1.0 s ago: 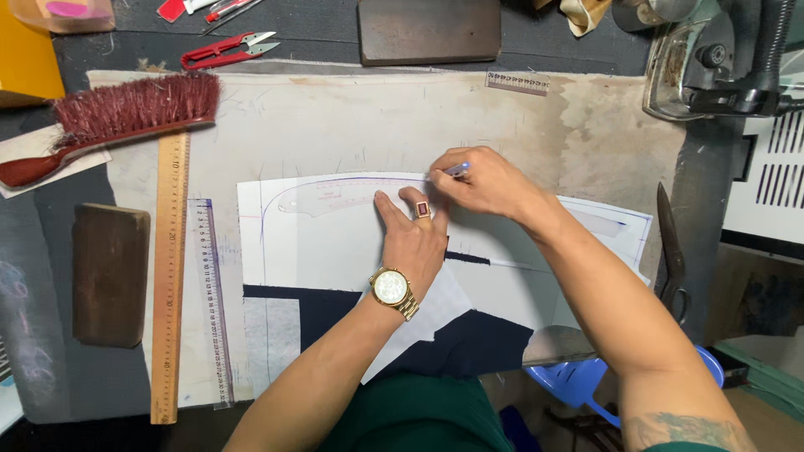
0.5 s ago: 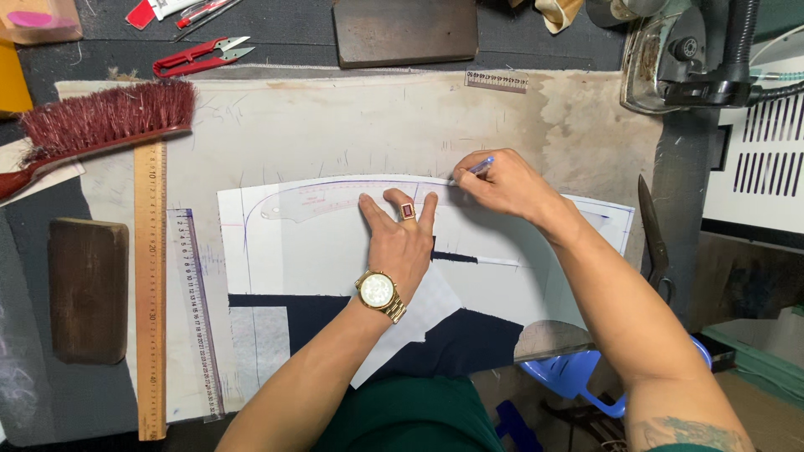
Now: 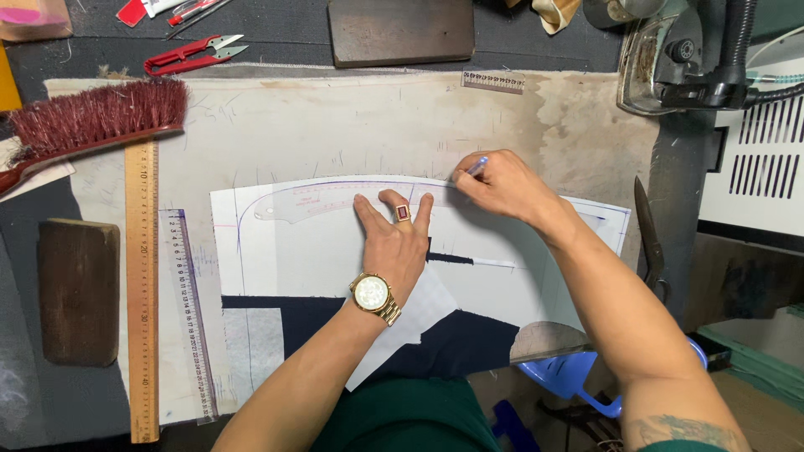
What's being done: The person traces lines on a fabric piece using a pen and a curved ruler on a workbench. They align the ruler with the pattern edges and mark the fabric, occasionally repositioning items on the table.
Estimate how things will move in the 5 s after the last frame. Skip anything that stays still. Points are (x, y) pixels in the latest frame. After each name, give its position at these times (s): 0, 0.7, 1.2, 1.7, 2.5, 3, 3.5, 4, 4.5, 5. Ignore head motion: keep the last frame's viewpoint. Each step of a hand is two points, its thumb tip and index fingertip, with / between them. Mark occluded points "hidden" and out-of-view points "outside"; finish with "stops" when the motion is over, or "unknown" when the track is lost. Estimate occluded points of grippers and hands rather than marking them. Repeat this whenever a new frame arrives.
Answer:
blue ballpoint pen: (474, 168) (467, 171) (460, 164) (460, 170) (451, 189) (449, 223) (224, 379) outside (3, 210) outside
clear curved ruler: (437, 201) (437, 199) (435, 197) (438, 198) (432, 189) (318, 123) (84, 153) (0, 250) (21, 275) outside
red bristle brush: (83, 128) (83, 128) (83, 128) (83, 128) (83, 128) (83, 128) (83, 128) (83, 128) (83, 128) (119, 123)
left hand: (411, 231)/(424, 198) (413, 231)/(422, 198) (421, 234)/(416, 199) (416, 230)/(423, 196) (354, 268)/(350, 240) (331, 357)/(336, 335) (101, 438)/(72, 402) outside outside outside
right hand: (455, 177)/(458, 185) (447, 178)/(450, 184) (436, 169)/(435, 176) (443, 176)/(445, 184) (436, 198)/(438, 187) (420, 229)/(411, 219) (157, 381)/(161, 373) (6, 125)/outside outside outside

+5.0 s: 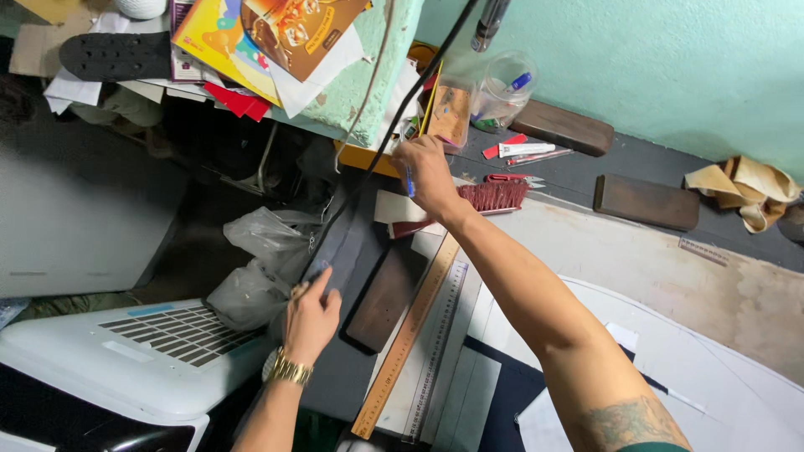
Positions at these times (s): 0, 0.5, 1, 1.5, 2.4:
blue ballpoint pen: (408, 173) (526, 339) outside outside hidden
left hand: (335, 293)/(330, 269) (423, 332)/(429, 319) (544, 385)/(550, 371) outside (509, 266)/(500, 251)
right hand: (390, 161)/(396, 162) (518, 316)/(520, 316) outside outside (683, 449)/(694, 439)

